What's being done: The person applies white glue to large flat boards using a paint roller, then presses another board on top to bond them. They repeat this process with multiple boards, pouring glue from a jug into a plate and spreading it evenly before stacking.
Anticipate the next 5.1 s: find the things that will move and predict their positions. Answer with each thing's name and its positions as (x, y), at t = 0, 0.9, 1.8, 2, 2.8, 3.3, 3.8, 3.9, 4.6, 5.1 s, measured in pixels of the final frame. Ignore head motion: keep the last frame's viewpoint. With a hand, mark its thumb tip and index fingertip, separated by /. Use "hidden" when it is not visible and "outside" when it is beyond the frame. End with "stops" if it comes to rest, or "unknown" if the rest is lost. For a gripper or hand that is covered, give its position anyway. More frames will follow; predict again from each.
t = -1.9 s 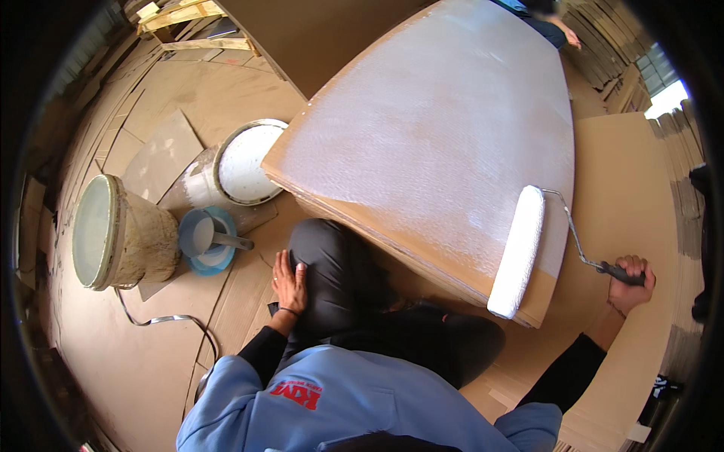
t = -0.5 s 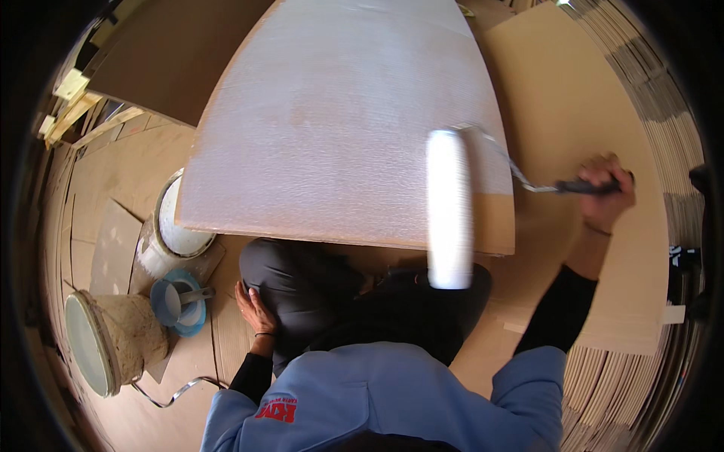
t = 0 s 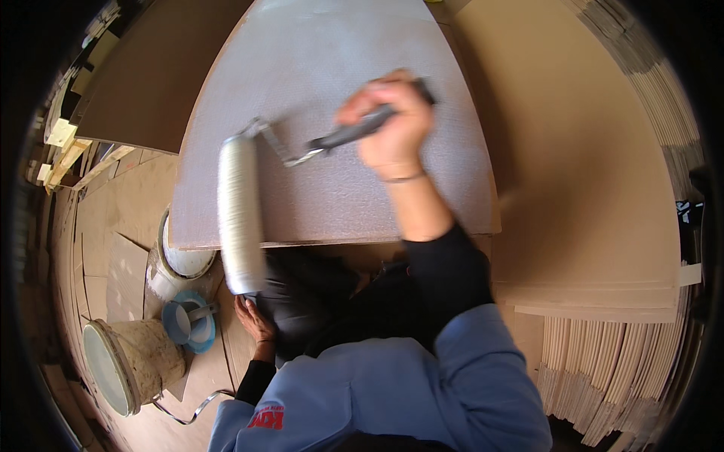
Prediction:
white paint roller with black handle: (241, 212) (493, 182) (408, 1) (414, 15) (462, 129) stops
right hand: (395, 87)/(396, 95) (654, 187)/(647, 197) (439, 17)/(445, 13) (471, 47)/(475, 40) (567, 237)/(576, 215) stops

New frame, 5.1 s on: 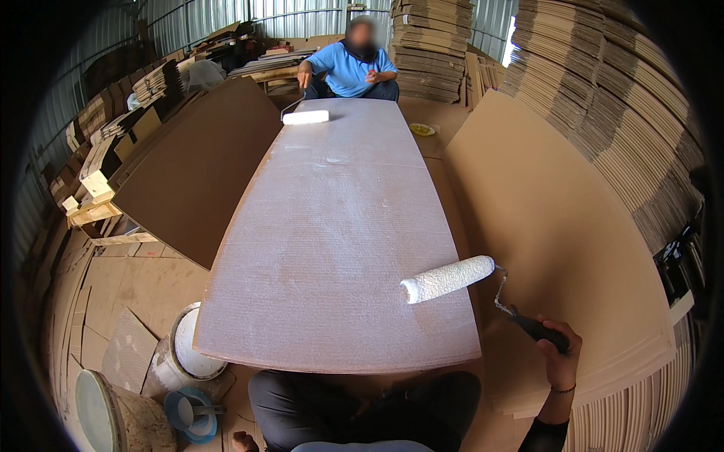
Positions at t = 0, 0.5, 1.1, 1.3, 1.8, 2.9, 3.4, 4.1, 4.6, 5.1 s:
white paint roller with black handle: (449, 279) (449, 279) (449, 279) (448, 279) (439, 266) (425, 293) (429, 295) stops
left hand: (247, 436)/(241, 431) (251, 436)/(242, 432) (252, 437)/(243, 432) (248, 433)/(240, 431) (253, 409)/(248, 405) (262, 402)/(251, 399) (246, 409)/(250, 410) (247, 423)/(249, 429) (243, 428)/(245, 431) (244, 429)/(245, 432)

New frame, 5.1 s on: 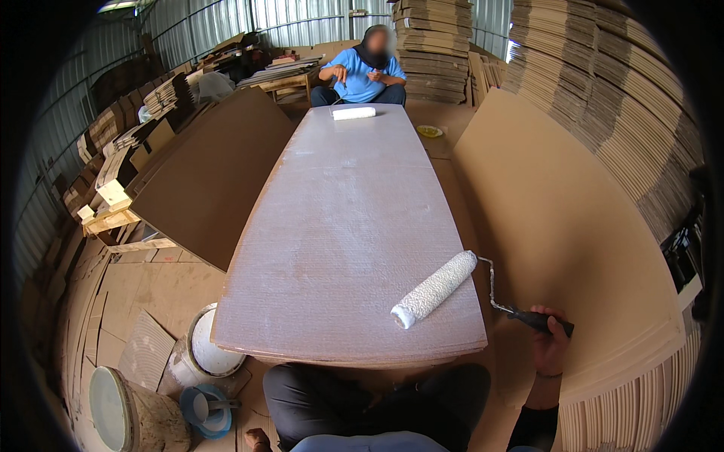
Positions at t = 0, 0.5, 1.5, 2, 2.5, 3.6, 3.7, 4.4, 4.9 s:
white paint roller with black handle: (436, 288) (435, 289) (347, 190) (328, 185) (359, 260) (254, 225) (260, 201) (242, 223) (235, 214)
left hand: (259, 426)/(259, 429) (261, 425)/(262, 427) (289, 415)/(276, 415) (288, 415)/(271, 415) (298, 423)/(279, 420) (299, 414)/(279, 415) (305, 418)/(280, 416) (315, 413)/(281, 421) (299, 404)/(278, 408)
right hand: (553, 321)/(550, 311) (550, 327)/(550, 311) (396, 206)/(399, 197) (373, 205)/(376, 192) (453, 286)/(454, 272) (294, 244)/(284, 231) (289, 217)/(283, 204) (262, 217)/(260, 208) (249, 222)/(251, 210)

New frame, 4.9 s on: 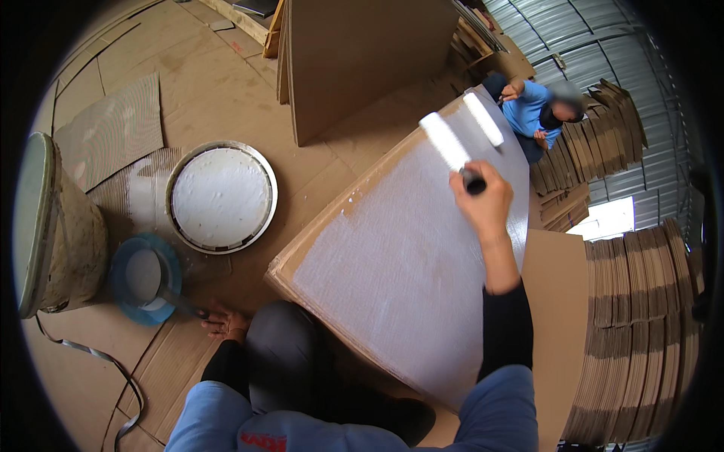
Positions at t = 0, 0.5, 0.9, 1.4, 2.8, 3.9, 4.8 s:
white paint roller with black handle: (447, 142) (426, 182) (389, 336) (441, 284) (404, 312) (409, 305) (492, 394)
right hand: (454, 173)/(467, 166) (424, 238)/(444, 226) outside/(401, 428) (411, 368)/(427, 352) (506, 298)/(501, 302) (543, 341)/(538, 342) (569, 387)/(566, 390)

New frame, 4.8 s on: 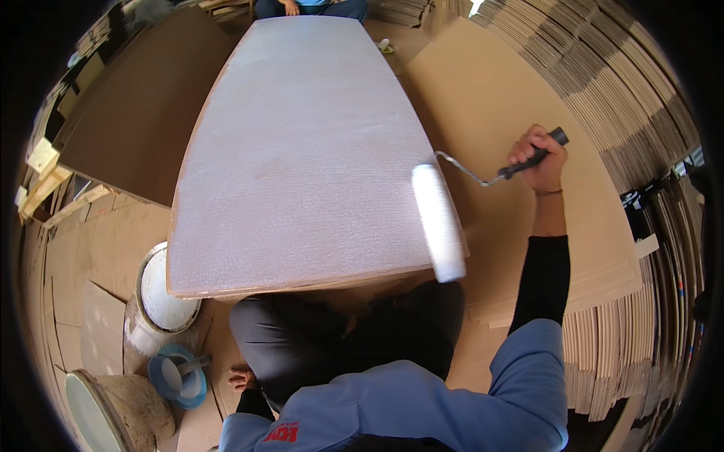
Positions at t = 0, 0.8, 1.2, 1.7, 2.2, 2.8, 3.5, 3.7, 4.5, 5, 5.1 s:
white paint roller with black handle: (438, 221) (453, 199) (397, 98) (395, 114) (436, 221) (101, 288) (159, 308) (165, 308) stops
left hand: (243, 393)/(233, 387) (245, 368)/(228, 368) (248, 371)/(235, 376) (241, 378)/(243, 380) (257, 373)/(228, 381) (274, 369)/(235, 383) (274, 371)/(235, 385) (267, 374)/(230, 388) (257, 384)/(250, 383) (125, 333)/(126, 319) (104, 302)/(107, 293)
right hand: (535, 135)/(536, 141) (548, 234)/(548, 224) (435, 124)/(440, 118) (473, 155)/(475, 142) (601, 230)/(598, 213) (97, 213)/(97, 201) (179, 317)/(174, 307) (209, 348)/(196, 323) (467, 266)/(466, 263) (447, 263)/(444, 259) (447, 262)/(444, 258)

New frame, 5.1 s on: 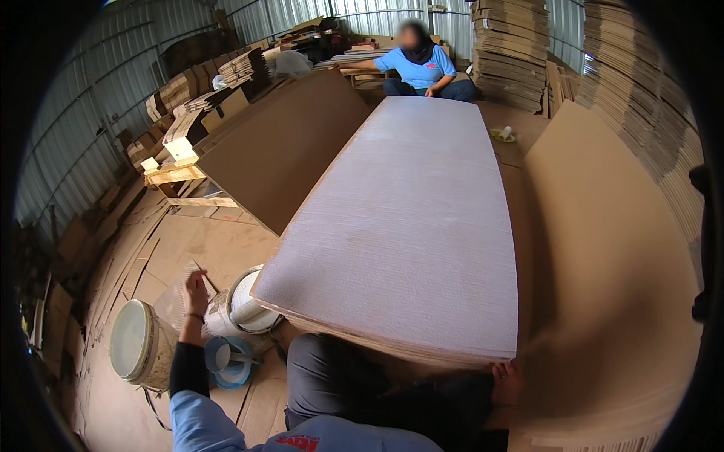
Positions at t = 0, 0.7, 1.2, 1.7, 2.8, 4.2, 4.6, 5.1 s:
large brown cardboard sheet: (281, 141) (287, 128) (295, 124) (300, 70) (412, 195) (384, 214) (388, 215) (392, 213)
left hand: (199, 277)/(205, 273) (204, 199)/(187, 192) (223, 205)/(185, 197) (212, 189)/(180, 192) (296, 256)/(311, 247) (295, 274)/(297, 263) (295, 274)/(299, 284) (423, 299)/(432, 278)
right hand: (510, 364)/(510, 360) (518, 361)/(516, 355) (529, 371)/(526, 366) (563, 384)/(561, 375) (534, 284)/(537, 261) (487, 320)/(506, 310) stops

